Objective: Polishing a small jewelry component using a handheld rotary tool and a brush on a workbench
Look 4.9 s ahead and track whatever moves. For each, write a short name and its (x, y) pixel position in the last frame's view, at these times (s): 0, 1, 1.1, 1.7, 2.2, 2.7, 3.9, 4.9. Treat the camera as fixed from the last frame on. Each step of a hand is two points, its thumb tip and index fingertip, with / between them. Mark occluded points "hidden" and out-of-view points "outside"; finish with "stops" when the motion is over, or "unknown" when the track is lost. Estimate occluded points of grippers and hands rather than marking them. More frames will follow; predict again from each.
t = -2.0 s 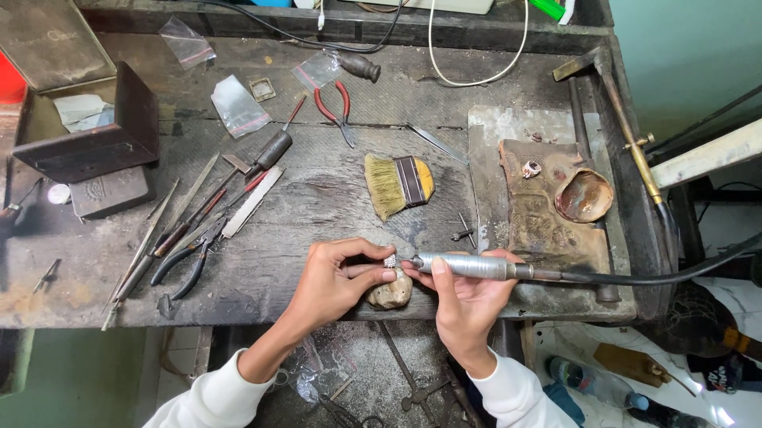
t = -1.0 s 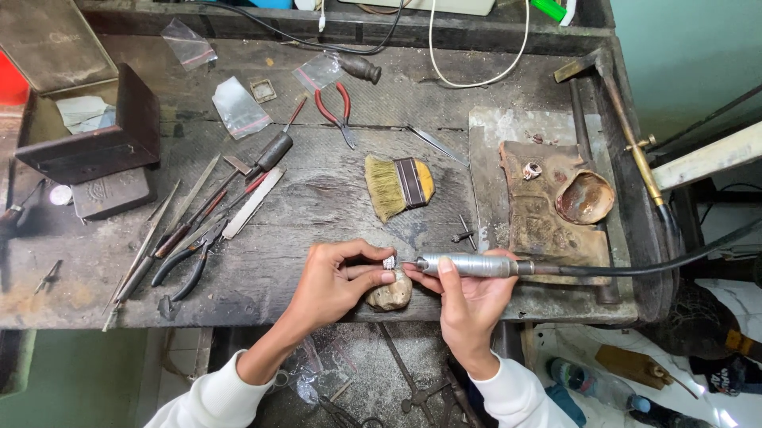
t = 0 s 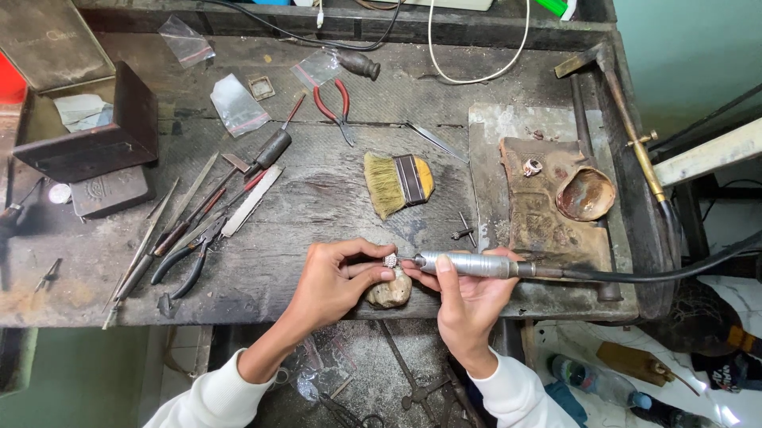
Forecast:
small silver ring: (391, 259) (390, 260) (390, 259) (389, 258) (387, 255) (386, 259) (348, 343) (346, 372)
silver rotary tool handpiece: (472, 265) (471, 263) (472, 263) (480, 264) (539, 235) (573, 201) (568, 218) (568, 218)
wide brush with yellow stub handle: (398, 183) (398, 183) (398, 183) (398, 183) (398, 183) (398, 183) (417, 344) (391, 225)
left hand: (392, 273)/(390, 258) (393, 274)/(387, 263) (392, 273)/(386, 263) (391, 271)/(390, 255) (387, 269)/(383, 251) (390, 273)/(386, 247) (361, 359)/(347, 337) (358, 383)/(345, 367)
right hand: (441, 263)/(482, 254) (440, 263)/(480, 251) (440, 263)/(480, 251) (451, 262)/(486, 257) (523, 229)/(517, 231) (593, 220)/(579, 203) (425, 366)/(449, 340) (424, 226)/(387, 219)

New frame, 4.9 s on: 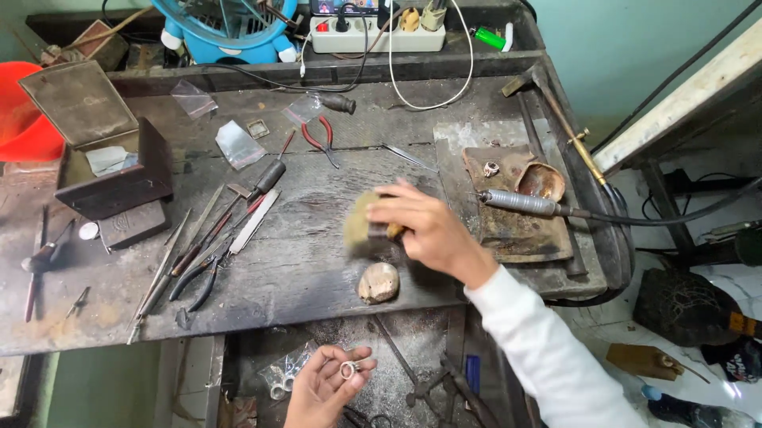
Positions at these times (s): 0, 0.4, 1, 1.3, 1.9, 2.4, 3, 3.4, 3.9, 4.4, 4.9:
small silver ring: (349, 370) (334, 367) (326, 365) hidden hidden hidden (346, 343) (358, 289) (378, 244) stops
silver rotary tool handpiece: (522, 203) (522, 203) (522, 203) (522, 203) (522, 203) (522, 203) (522, 203) (519, 200) (524, 204) (535, 252) (453, 240)
wide brush with yellow stub handle: (371, 222) (421, 258) (428, 303) (364, 398) (383, 372) (367, 379) (401, 175) stops
left hand: (361, 378)/(347, 365) (345, 375)/(334, 361) (335, 368)/(327, 361) (334, 353)/(373, 340) (369, 388)/(366, 361) (331, 381)/(340, 367) (360, 354)/(354, 330) (369, 307)/(362, 280) (387, 257)/(384, 236) stops
right hand: (400, 222)/(368, 218) (457, 260)/(408, 250) (458, 328)/(417, 309) (365, 409)/(366, 379) (382, 378)/(385, 363) (370, 393)/(377, 368) (402, 195)/(431, 158) (493, 202)/(515, 182) (507, 201)/(507, 197) (508, 246)/(531, 244) (437, 242)/(460, 228)

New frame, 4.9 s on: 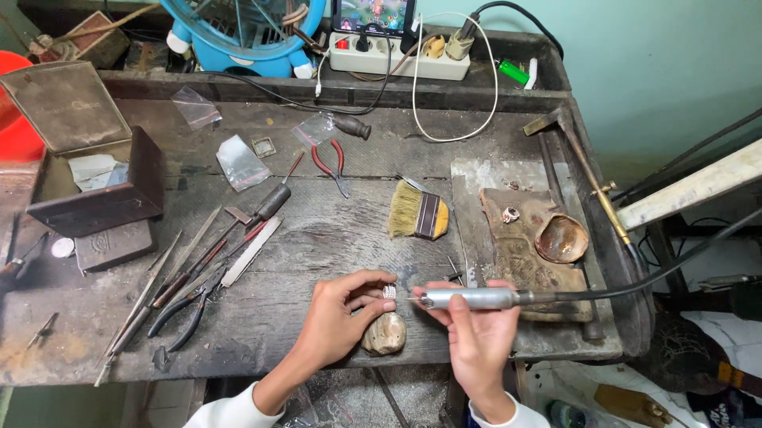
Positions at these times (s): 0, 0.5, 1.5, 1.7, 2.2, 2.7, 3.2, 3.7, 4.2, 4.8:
silver rotary tool handpiece: (473, 298) (466, 306) (464, 309) (464, 308) (465, 306) (466, 305) (464, 303) (466, 303) (470, 306) (460, 311)
left hand: (395, 304)/(394, 282) (394, 305)/(393, 282) (394, 303)/(392, 289) (395, 305)/(391, 289) (395, 304)/(393, 289) (395, 304)/(391, 290) (396, 305)/(392, 290) (397, 304)/(393, 290) (392, 307)/(389, 287) (382, 315)/(380, 302)
right hand: (456, 301)/(482, 287) (446, 305)/(478, 300) (442, 306)/(475, 305) (442, 307)/(477, 303) (443, 303)/(476, 299) (442, 302)/(474, 298) (442, 300)/(473, 295) (443, 301)/(474, 295) (442, 310)/(476, 298) (437, 313)/(471, 303)

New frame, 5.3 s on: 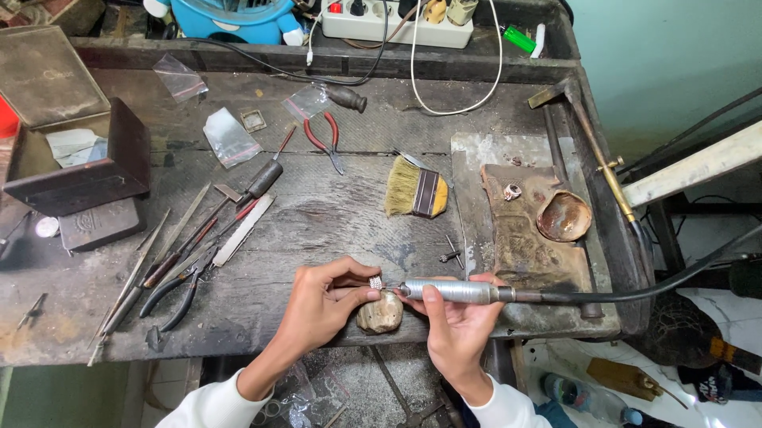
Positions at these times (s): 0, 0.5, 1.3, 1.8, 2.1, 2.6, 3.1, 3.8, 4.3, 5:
right hand: (429, 293)/(466, 285) (425, 292)/(464, 283) (424, 288)/(462, 277) (425, 285)/(460, 272) (426, 284)/(461, 271) (433, 289)/(469, 278) stops

